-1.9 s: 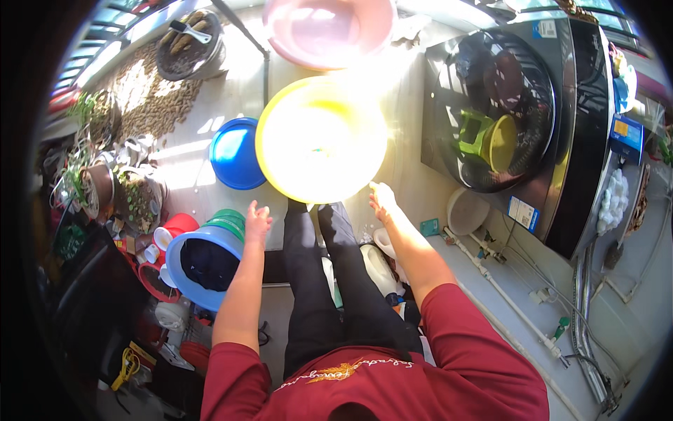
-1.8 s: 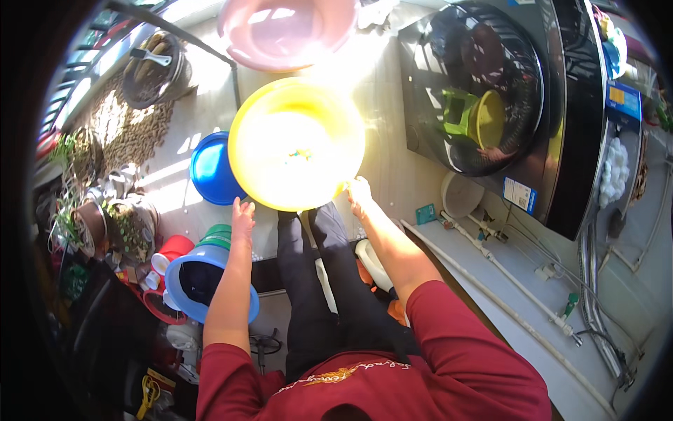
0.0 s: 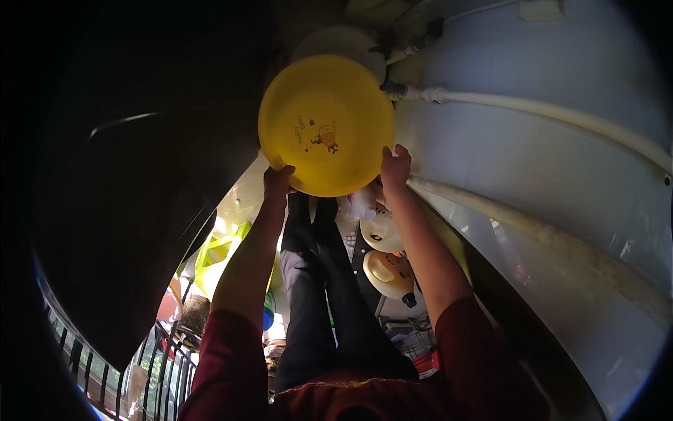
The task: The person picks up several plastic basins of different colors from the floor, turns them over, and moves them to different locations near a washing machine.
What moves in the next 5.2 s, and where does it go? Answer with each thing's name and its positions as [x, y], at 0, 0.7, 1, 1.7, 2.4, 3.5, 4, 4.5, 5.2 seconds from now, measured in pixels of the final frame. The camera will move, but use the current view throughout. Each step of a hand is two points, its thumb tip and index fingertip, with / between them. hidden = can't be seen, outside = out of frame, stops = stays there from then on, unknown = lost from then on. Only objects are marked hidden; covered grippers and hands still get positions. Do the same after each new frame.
left hand: [292, 168]/[291, 167] [291, 158]/[290, 153] [289, 158]/[289, 152] [292, 157]/[292, 151] [291, 156]/[290, 151] [280, 152]/[282, 146] [274, 134]/[272, 119] [274, 125]/[271, 111] [281, 121]/[278, 107]
right hand: [385, 150]/[388, 149] [390, 106]/[389, 106] [394, 114]/[398, 117] [395, 108]/[402, 108] [397, 109]/[403, 107] [399, 106]/[404, 113] [399, 101]/[397, 106] [408, 103]/[398, 108] [407, 106]/[395, 111]

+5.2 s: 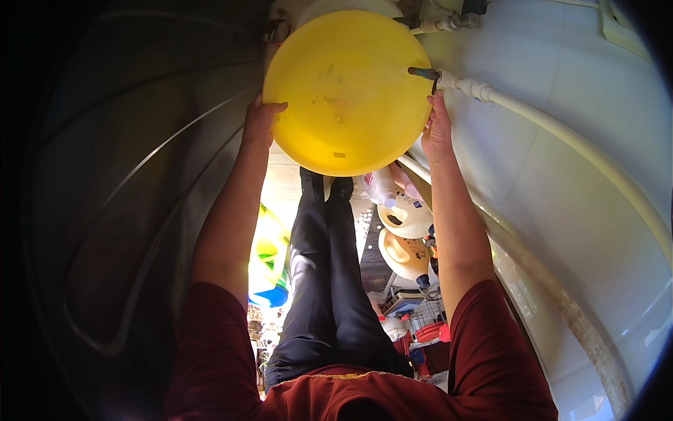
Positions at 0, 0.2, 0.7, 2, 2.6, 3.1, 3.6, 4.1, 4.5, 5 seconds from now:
left hand: [285, 104]/[282, 86] [285, 102]/[282, 87] [282, 107]/[282, 88] [276, 114]/[279, 99] [277, 119]/[280, 100] [277, 112]/[280, 100] [279, 119]/[280, 105] [292, 76]/[278, 104] [266, 82]/[274, 102] [288, 78]/[279, 106]

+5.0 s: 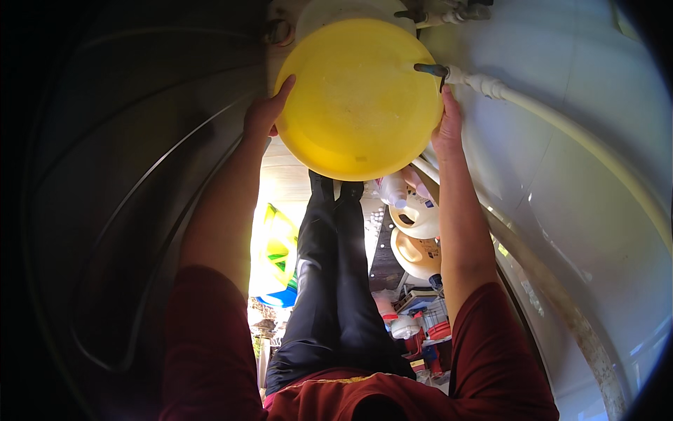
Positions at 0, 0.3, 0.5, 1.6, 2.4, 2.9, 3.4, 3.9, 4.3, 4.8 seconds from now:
yellow plastic basin: [359, 100] [358, 101] [359, 98] [356, 92] [351, 90] [342, 86] [344, 112] [316, 200] [311, 258] [293, 295]
dark tap lever: [442, 83] [442, 83] [442, 83] [442, 83] [436, 79] [428, 76] [418, 60] hidden hidden hidden
left hand: [290, 79]/[283, 108] [276, 82]/[283, 106] [275, 87]/[282, 105] [285, 101]/[287, 101] [277, 108]/[283, 95] [269, 112]/[276, 100] [278, 148]/[279, 137] [282, 234]/[257, 233] [281, 289]/[272, 282] [281, 318]/[281, 315]
right hand: [447, 88]/[435, 90] [447, 88]/[434, 89] [448, 87]/[433, 87] [448, 86]/[433, 86] [434, 84]/[425, 94] [440, 66]/[415, 76] [431, 78]/[419, 94] [383, 152]/[385, 153] [361, 227]/[362, 216] [305, 283]/[309, 267]

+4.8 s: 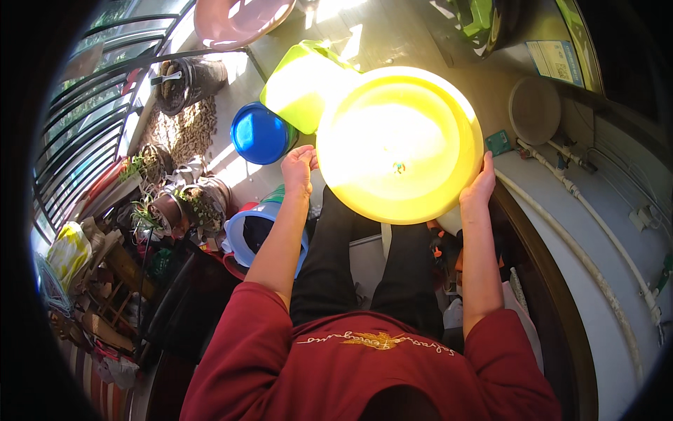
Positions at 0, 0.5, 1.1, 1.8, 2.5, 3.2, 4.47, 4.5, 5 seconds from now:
yellow plastic basin: [400, 145] [295, 152] [246, 154] [247, 146] [247, 146] [247, 146] hidden hidden hidden
pink plastic basin: [242, 16] [242, 16] [242, 16] [242, 16] [266, 17] [448, 134] [539, 121] [538, 121] [528, 124]
left hand: [309, 150]/[312, 147] [233, 192]/[246, 191] [219, 198]/[230, 198] [237, 205]/[244, 201] [291, 215]/[298, 216] [318, 168]/[318, 193] [513, 110]/[510, 102] [511, 109]/[509, 102] [503, 109]/[500, 106]
right hand: [489, 152]/[477, 148] [358, 105]/[352, 109] [257, 102]/[265, 104] [269, 44]/[288, 46] [335, 18]/[333, 21] [452, 191]/[450, 187] [562, 170]/[552, 168] [564, 169]/[555, 167] [560, 158]/[555, 160]

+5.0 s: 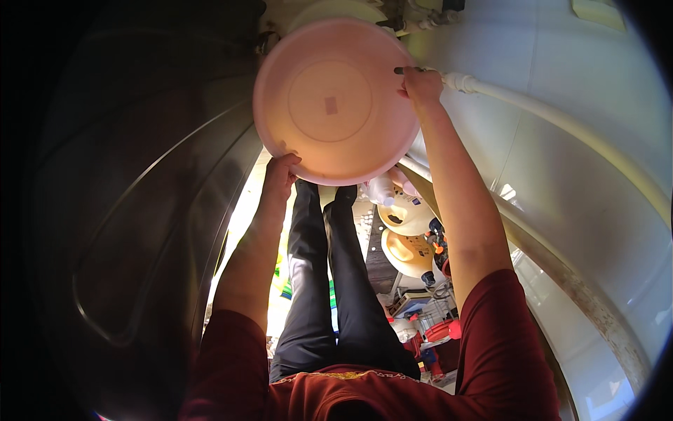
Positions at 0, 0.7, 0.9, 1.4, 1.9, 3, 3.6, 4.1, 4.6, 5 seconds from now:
pink plastic basin: [336, 102] [334, 110] [326, 113] [336, 82] [337, 56] [337, 90] [344, 102] [336, 104] stops
left hand: [296, 158]/[295, 152] [299, 152]/[298, 150] [293, 152]/[291, 150] [314, 107]/[311, 111] [341, 49]/[337, 47] [310, 129]/[304, 127] [297, 151]/[296, 143] [287, 152]/[286, 142] [288, 151]/[287, 142] [286, 145]/[285, 138]
right hand: [405, 68]/[405, 77] [409, 78]/[415, 84] [409, 79]/[414, 85] [392, 94]/[400, 93] [364, 90]/[366, 92] [341, 150]/[342, 139] [419, 114]/[428, 116] [414, 77]/[419, 85] [409, 77]/[416, 85] [416, 81]/[424, 89]

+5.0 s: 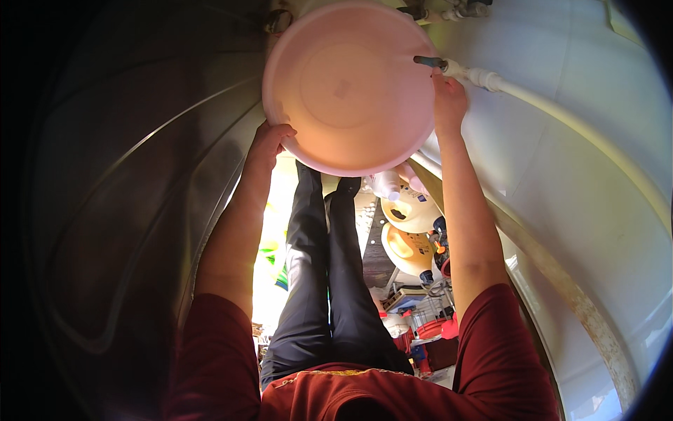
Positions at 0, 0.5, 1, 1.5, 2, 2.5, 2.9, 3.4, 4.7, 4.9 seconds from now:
left hand: [291, 128]/[291, 120] [279, 118]/[279, 110] [283, 101]/[276, 81] [261, 72]/[263, 76] [261, 81]/[264, 88] [256, 72]/[263, 76] [259, 78]/[263, 84] [261, 79]/[269, 89] [261, 84]/[262, 81] [264, 76]/[264, 74]
right hand: [436, 72]/[443, 81] [445, 67]/[428, 69] [442, 66]/[427, 65] [445, 64]/[431, 64] [444, 64]/[429, 63] [447, 63]/[431, 65] [446, 65]/[428, 62] [446, 64]/[434, 69] [444, 66]/[426, 66] [441, 67]/[428, 67]

